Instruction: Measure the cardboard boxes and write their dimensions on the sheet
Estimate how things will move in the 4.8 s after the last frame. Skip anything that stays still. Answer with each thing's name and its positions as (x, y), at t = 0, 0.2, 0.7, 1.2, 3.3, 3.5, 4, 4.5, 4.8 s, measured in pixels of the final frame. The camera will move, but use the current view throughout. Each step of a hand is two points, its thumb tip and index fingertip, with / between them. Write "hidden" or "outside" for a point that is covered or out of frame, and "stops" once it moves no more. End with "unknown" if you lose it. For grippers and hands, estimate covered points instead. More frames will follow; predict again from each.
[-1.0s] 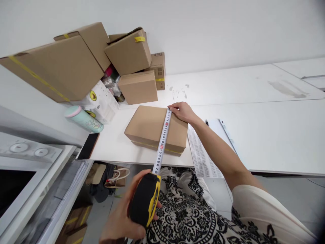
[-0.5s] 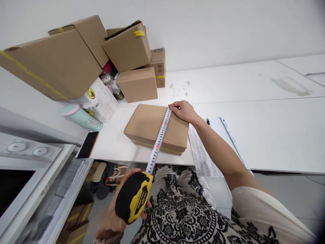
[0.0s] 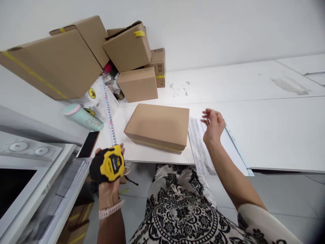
cardboard box with yellow tape stripe: (157, 127) (157, 127) (158, 139) (153, 127) stops
yellow and black tape measure: (108, 165) (111, 149) (97, 141) (134, 181) (144, 202) (151, 166) (151, 116) (149, 120) (149, 120)
black and white pen: (214, 128) (214, 128) (214, 128) (214, 128) (214, 128) (214, 128) (212, 128) (232, 118) (236, 121)
left hand: (104, 179)/(101, 150) (109, 158)/(105, 139) (89, 147)/(93, 132) (139, 189)/(131, 153) outside/(150, 168) (162, 186)/(152, 142) (161, 123)/(157, 104) (219, 146)/(222, 138) (217, 142)/(216, 131)
right hand: (211, 111)/(205, 111) (200, 135)/(195, 136) (193, 138)/(198, 125) (181, 117)/(183, 109) (182, 124)/(170, 118) (201, 133)/(194, 129) (210, 126)/(208, 123) (227, 111)/(219, 116) (215, 117)/(216, 120)

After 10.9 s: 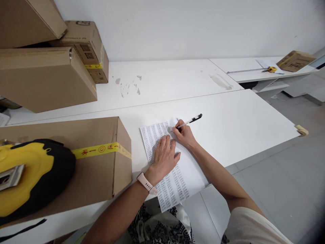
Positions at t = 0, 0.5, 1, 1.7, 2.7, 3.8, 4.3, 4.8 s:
yellow and black tape measure: (30, 176) (30, 176) (30, 176) (30, 176) outside outside outside outside
black and white pen: (189, 122) (189, 122) (194, 125) (170, 140) stops
left hand: (179, 151)/(174, 141) (179, 151)/(174, 141) (179, 151)/(174, 140) (187, 168)/(188, 177) unknown
right hand: (173, 128)/(177, 130) (173, 129)/(177, 130) (175, 125)/(176, 126) (181, 125)/(175, 115) (102, 214)/(90, 195) outside unknown

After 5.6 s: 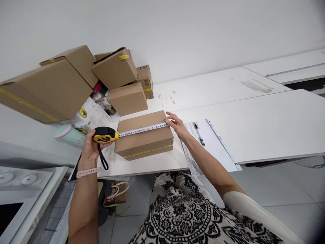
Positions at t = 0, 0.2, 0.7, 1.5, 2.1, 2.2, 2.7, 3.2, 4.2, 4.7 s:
yellow and black tape measure: (105, 135) (105, 135) (109, 140) (102, 157) (101, 158) (102, 156) (103, 157) (102, 157) (116, 178) (127, 177)
left hand: (98, 129)/(103, 130) (97, 131)/(103, 131) (99, 135)/(106, 136) (93, 152)/(101, 153) (94, 153)/(98, 152) (94, 153)/(97, 152) (93, 154)/(99, 152) (93, 154)/(99, 154) (106, 180)/(116, 172) (116, 182)/(122, 173)
right hand: (166, 120)/(166, 121) (164, 119)/(160, 119) (167, 122)/(165, 123) (178, 128)/(176, 129) (178, 126)/(176, 128) (178, 125)/(176, 128) (178, 126)/(176, 128) (178, 125)/(176, 128) (163, 113)/(158, 112) (160, 110)/(157, 110)

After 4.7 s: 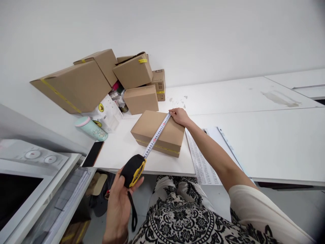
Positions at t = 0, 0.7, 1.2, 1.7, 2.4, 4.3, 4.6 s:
yellow and black tape measure: (133, 171) (133, 177) (134, 178) (134, 178) (115, 147) (155, 192) (158, 196)
left hand: (124, 172)/(130, 166) (126, 180)/(133, 162) (126, 181)/(133, 163) (125, 180)/(133, 162) (110, 151)/(113, 140) (146, 206)/(159, 170) (155, 220)/(163, 170)
right hand: (171, 112)/(168, 112) (169, 113)/(166, 114) (169, 114)/(166, 114) (169, 114)/(166, 114) (192, 132)/(188, 129) (160, 110)/(159, 114) (159, 111)/(160, 115)

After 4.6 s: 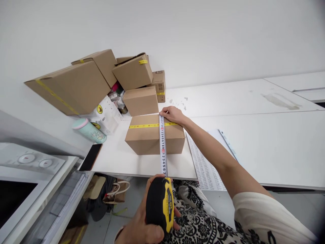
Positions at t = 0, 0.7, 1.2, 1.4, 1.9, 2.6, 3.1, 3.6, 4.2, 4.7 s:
yellow and black tape measure: (160, 205) (157, 160) (157, 158) (157, 158) (157, 158) (162, 156) (193, 177) (191, 158) stops
black and white pen: (207, 132) (207, 132) (207, 132) (207, 132) (207, 132) (207, 132) (211, 144) (227, 130) (232, 137) (231, 128)
left hand: (158, 236)/(164, 177) (157, 166)/(161, 147) (159, 162)/(160, 143) (157, 162)/(159, 144) (159, 161)/(159, 143) (170, 172)/(163, 146) (196, 192)/(194, 166) (197, 167)/(190, 154) (210, 157)/(213, 146) (209, 159)/(212, 144)
right hand: (160, 113)/(161, 117) (161, 114)/(162, 117) (161, 114)/(162, 117) (161, 113)/(162, 118) (162, 106)/(161, 116) (165, 108)/(165, 113) (208, 138)/(212, 138) (222, 131)/(218, 128) (217, 132)/(216, 133) (215, 129)/(218, 133)

